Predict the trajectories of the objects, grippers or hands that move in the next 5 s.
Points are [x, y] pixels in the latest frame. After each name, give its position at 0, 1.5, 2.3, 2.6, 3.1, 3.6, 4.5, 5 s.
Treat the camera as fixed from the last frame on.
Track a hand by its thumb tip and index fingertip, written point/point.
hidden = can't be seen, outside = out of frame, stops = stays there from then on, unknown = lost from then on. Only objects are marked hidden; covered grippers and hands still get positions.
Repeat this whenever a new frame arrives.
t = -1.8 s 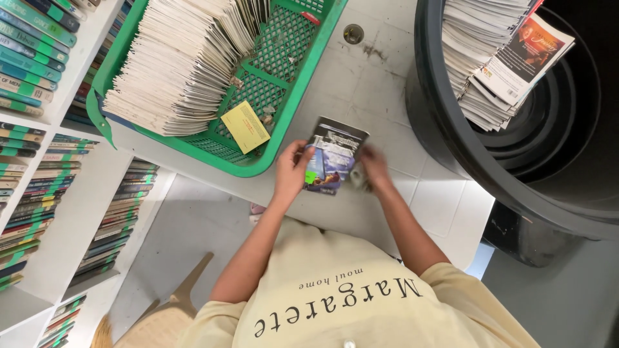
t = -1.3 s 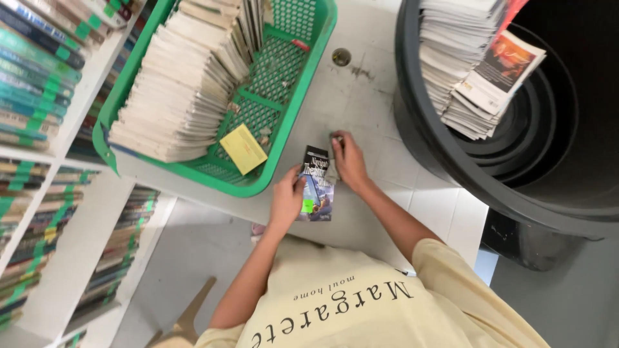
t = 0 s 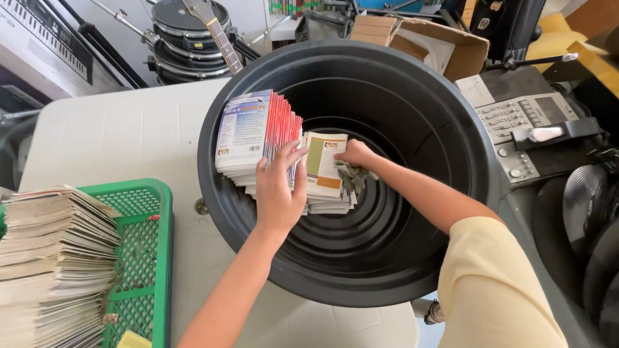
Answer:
purple booklet with white, green and orange back: [325, 164] hidden [346, 164] stops
purple booklet with white, green and orange back: hidden outside outside [265, 328] [277, 327] [274, 324] [280, 321] [261, 330]
crumpled grey-green cloth: [354, 177] outside [269, 337] [299, 310] [255, 270] [272, 331] [343, 284] [257, 285]
left hand: [302, 165]/[301, 142] outside outside outside/[243, 347] outside outside [274, 294]/[266, 287] outside/[233, 342]
right hand: [330, 161]/[346, 157] outside [246, 314]/[249, 304] [285, 293]/[290, 285] [249, 270]/[257, 265] [259, 324]/[262, 322] [336, 268]/[344, 267] [257, 290]/[257, 280]

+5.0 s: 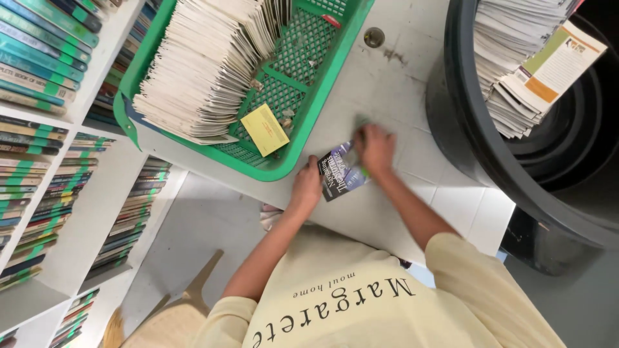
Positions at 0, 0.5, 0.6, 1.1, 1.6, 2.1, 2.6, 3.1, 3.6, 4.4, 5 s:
purple booklet with white, green and orange back: [342, 171] [370, 158] [370, 174] [349, 189] [350, 188] [354, 186] [358, 194] [341, 189] [336, 190] [344, 190] [338, 181]
crumpled grey-green cloth: [359, 135] [403, 147] [423, 152] [376, 153] [370, 131] [416, 161] [423, 197] [332, 184] [355, 181] [357, 160] [378, 154]
left hand: [322, 178]/[316, 164] [337, 173]/[335, 171] [343, 183]/[342, 188] [327, 203]/[326, 208] [329, 203]/[328, 207] [338, 191]/[348, 186] [373, 182]/[376, 170] [318, 192]/[306, 188] [316, 196]/[309, 189] [316, 190]/[318, 175] [312, 177]/[313, 175]
right hand: [356, 139]/[361, 131] [399, 135]/[410, 129] [428, 132]/[435, 130] [377, 155]/[376, 155] [366, 130]/[373, 129] [413, 155]/[419, 152] [424, 180]/[426, 181] [328, 186]/[330, 176] [351, 185]/[352, 177] [355, 139]/[359, 140] [386, 133]/[387, 136]

